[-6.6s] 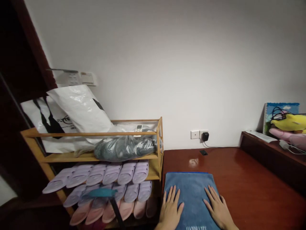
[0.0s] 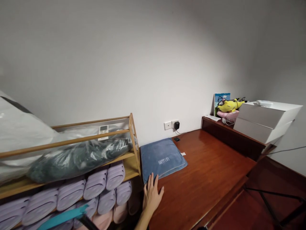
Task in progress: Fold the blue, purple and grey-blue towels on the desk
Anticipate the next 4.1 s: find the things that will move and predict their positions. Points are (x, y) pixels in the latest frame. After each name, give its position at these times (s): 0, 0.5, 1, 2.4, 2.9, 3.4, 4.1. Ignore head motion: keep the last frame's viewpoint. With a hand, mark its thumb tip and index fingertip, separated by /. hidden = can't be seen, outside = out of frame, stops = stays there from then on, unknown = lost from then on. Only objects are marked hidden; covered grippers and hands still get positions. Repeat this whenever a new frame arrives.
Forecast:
purple and blue towel with green trim: hidden hidden hidden hidden hidden (246, 166) (218, 160)

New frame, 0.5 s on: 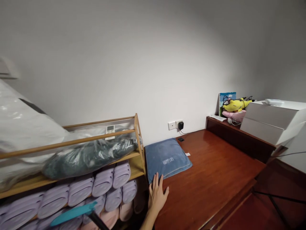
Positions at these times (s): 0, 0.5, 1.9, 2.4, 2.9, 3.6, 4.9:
blue towel: hidden hidden (222, 160) (222, 160) (222, 160) (222, 160) (214, 151)
purple and blue towel with green trim: hidden hidden hidden hidden (254, 168) (223, 161) (233, 158)

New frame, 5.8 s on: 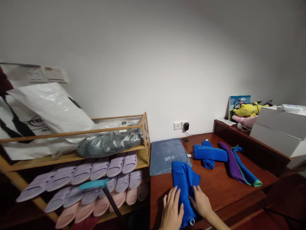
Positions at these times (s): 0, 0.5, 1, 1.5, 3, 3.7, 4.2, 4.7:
blue towel: (184, 190) (189, 191) (171, 198) (180, 198) (183, 191) (193, 199) (194, 196) (192, 191)
left hand: (181, 206)/(183, 190) (195, 217)/(193, 201) (152, 190)/(150, 184) (170, 220)/(172, 201) (167, 197)/(165, 184) unknown
right hand: (192, 194)/(192, 187) (203, 185)/(200, 185) (176, 194)/(173, 186) (205, 201)/(198, 190) (206, 166)/(209, 161) (229, 177)/(224, 172) (224, 185)/(223, 176) (229, 180)/(225, 171)

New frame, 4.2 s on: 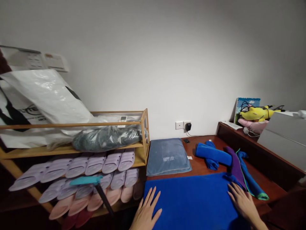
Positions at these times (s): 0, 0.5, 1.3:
blue towel: (191, 203) (190, 196) (197, 194)
left hand: (159, 207)/(161, 191) (152, 191)/(154, 183) (155, 187)/(156, 181)
right hand: (225, 193)/(224, 184) (232, 188)/(227, 179) (231, 175)/(230, 172)

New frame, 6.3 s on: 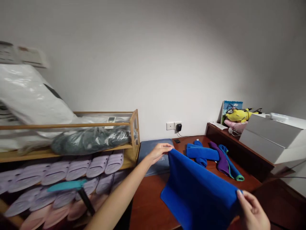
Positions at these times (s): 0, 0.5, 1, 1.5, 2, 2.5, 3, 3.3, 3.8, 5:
blue towel: (198, 192) (177, 193) (171, 196) (164, 212) (164, 227) (164, 198) (165, 184) (165, 184) (165, 185) (166, 199)
left hand: (173, 149)/(174, 149) (144, 158)/(147, 152) (134, 159)/(135, 157) (104, 178)/(106, 182) (125, 178)/(123, 184) (142, 157)/(140, 163) (148, 158)/(149, 158) (159, 167)/(160, 159) (158, 189)/(159, 174) outside/(162, 220)

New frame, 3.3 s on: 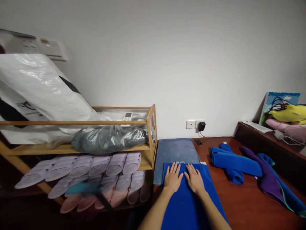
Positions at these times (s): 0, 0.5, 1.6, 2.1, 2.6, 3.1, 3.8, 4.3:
blue towel: (189, 198) (191, 203) (194, 226) outside outside (193, 214) (194, 219) outside
left hand: (181, 174)/(182, 164) (183, 208)/(183, 187) outside outside (168, 203)/(173, 200) (168, 182)/(167, 181) (167, 177)/(163, 178) (164, 180)/(160, 180)
right hand: (186, 173)/(187, 165) (200, 194)/(202, 179) outside/(214, 229) outside (220, 196)/(216, 188) (216, 192)/(216, 189) (219, 183)/(223, 187) (232, 186)/(231, 188)

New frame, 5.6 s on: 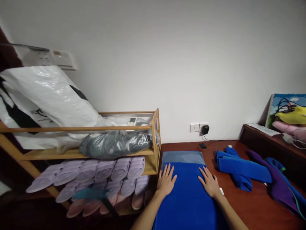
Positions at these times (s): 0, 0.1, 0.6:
grey-blue HAPPY LIFE towel: (183, 158) (183, 158) (188, 184)
blue towel: (188, 197) (189, 201) (195, 227)
left hand: (175, 175)/(174, 166) (176, 178)/(174, 169) (175, 207)/(175, 194)
right hand: (199, 177)/(199, 168) (200, 180)/(200, 170) (216, 209)/(211, 198)

